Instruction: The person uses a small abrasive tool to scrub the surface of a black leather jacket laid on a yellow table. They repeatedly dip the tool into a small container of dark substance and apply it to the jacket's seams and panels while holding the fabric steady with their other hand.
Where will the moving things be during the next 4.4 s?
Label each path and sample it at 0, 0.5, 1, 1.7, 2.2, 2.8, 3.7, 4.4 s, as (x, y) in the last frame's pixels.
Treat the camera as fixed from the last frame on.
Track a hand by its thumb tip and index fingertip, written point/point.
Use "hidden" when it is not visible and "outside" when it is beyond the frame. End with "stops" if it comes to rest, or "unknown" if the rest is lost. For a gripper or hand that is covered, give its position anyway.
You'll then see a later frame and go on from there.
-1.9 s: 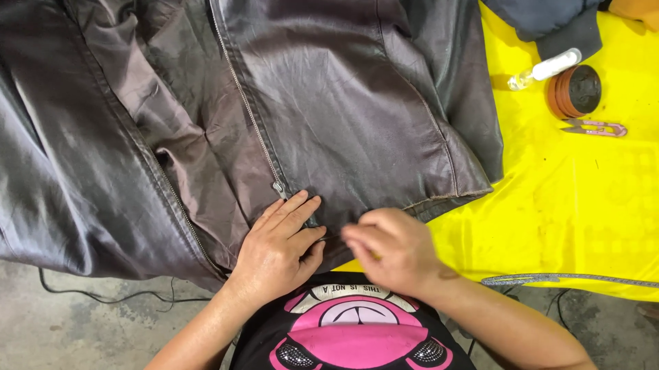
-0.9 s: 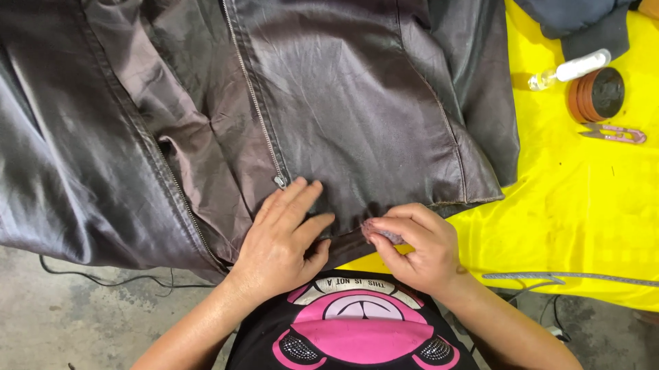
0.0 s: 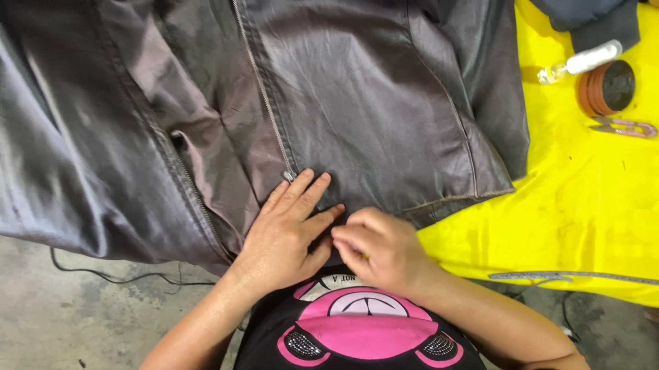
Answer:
small gray abrasive pad: (376, 227) (385, 225) (393, 224) (375, 217) (379, 232) (380, 229) (373, 237) (366, 234)
left hand: (327, 239)/(340, 208) (327, 232)/(342, 213) (322, 237)/(343, 215) (339, 230)/(350, 211) stops
right hand: (340, 240)/(332, 234) (343, 229)/(343, 227) (380, 225)/(379, 223) (379, 221)/(373, 221) (367, 222)/(370, 228) (371, 215)/(375, 224) (360, 223)/(364, 232) (356, 222)/(357, 230)

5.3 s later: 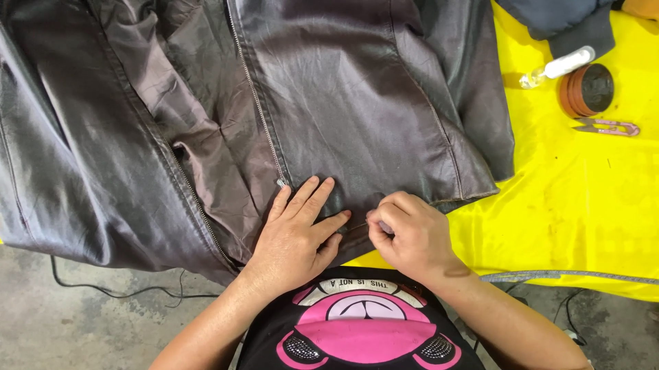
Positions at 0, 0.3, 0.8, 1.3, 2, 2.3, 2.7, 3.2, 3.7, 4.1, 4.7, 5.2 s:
small gray abrasive pad: (382, 225) (363, 235) (365, 238) (377, 231) (560, 131) (643, 85) (597, 86) (606, 86) (621, 97) (621, 94) (620, 89) (641, 81)
left hand: (336, 235)/(345, 215) (335, 237)/(346, 216) (335, 237)/(345, 215) (334, 236)/(346, 215) (335, 234)/(348, 214) (333, 236)/(346, 215) (332, 236)/(345, 216) (333, 236)/(346, 216) (333, 236)/(346, 216) (334, 237)/(346, 216) (333, 237)/(346, 217) (356, 254)/(370, 228)
right hand: (377, 214)/(380, 225) (356, 224)/(357, 232) (356, 225)/(359, 235) (364, 219)/(367, 229) (504, 162)/(504, 177) (630, 85)/(650, 72) (599, 89)/(600, 78) (596, 87)/(604, 79) (590, 89)/(614, 85) (563, 106)/(587, 100) (568, 101)/(606, 80) (625, 85)/(643, 65)

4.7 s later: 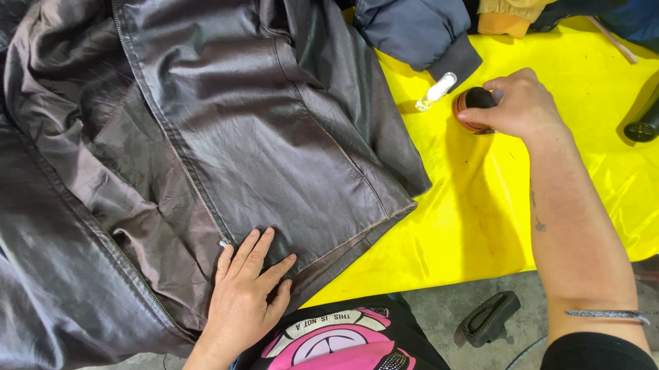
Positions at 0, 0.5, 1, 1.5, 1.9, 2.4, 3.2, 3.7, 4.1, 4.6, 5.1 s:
small gray abrasive pad: (496, 96) (509, 86) (489, 96) (484, 98) (481, 99) (490, 100) (487, 103) (490, 105) (493, 105) (495, 94) (425, 170)
left hand: (285, 281)/(294, 259) (307, 293)/(313, 265) (480, 151)/(473, 106) (471, 125)/(467, 97) (459, 120)/(463, 106) (458, 118)/(465, 113) (464, 122)/(466, 112) (461, 120)/(468, 117) (465, 126)/(466, 111) (454, 177)/(469, 132) (292, 288)/(290, 278)
right hand: (460, 113)/(486, 90) (499, 91)/(506, 74) (483, 100)/(488, 89) (478, 103)/(477, 94) (476, 108)/(472, 97) (481, 110)/(485, 97) (479, 112)/(479, 98) (478, 116)/(478, 102) (481, 112)/(486, 98) (490, 97)/(499, 84) (496, 154)/(493, 149)

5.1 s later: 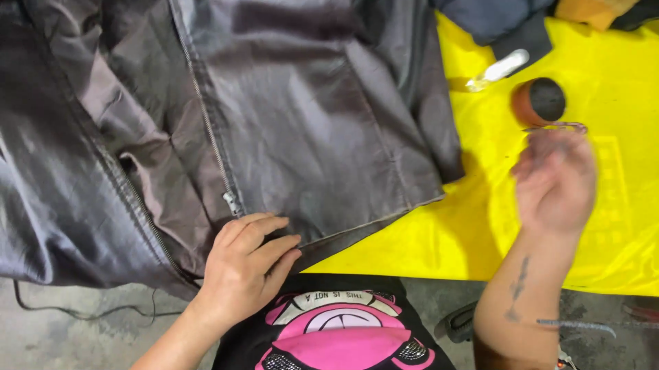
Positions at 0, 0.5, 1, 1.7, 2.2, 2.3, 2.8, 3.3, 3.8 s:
small gray abrasive pad: (460, 157) (344, 237) (305, 252) (319, 247) (328, 244) (333, 245) (326, 245) (322, 247) (381, 231)
left hand: (297, 248)/(297, 238) (304, 248)/(301, 235) (290, 252)/(284, 234) (283, 245)/(285, 235) (296, 244)/(296, 233) stops
right hand: (550, 153)/(546, 148) (333, 240)/(335, 230) (302, 242)/(290, 244) (318, 243)/(307, 240) (323, 238)/(314, 237) (330, 238)/(321, 239) (324, 239)/(318, 242) (322, 240)/(316, 241) (366, 232)/(366, 226)

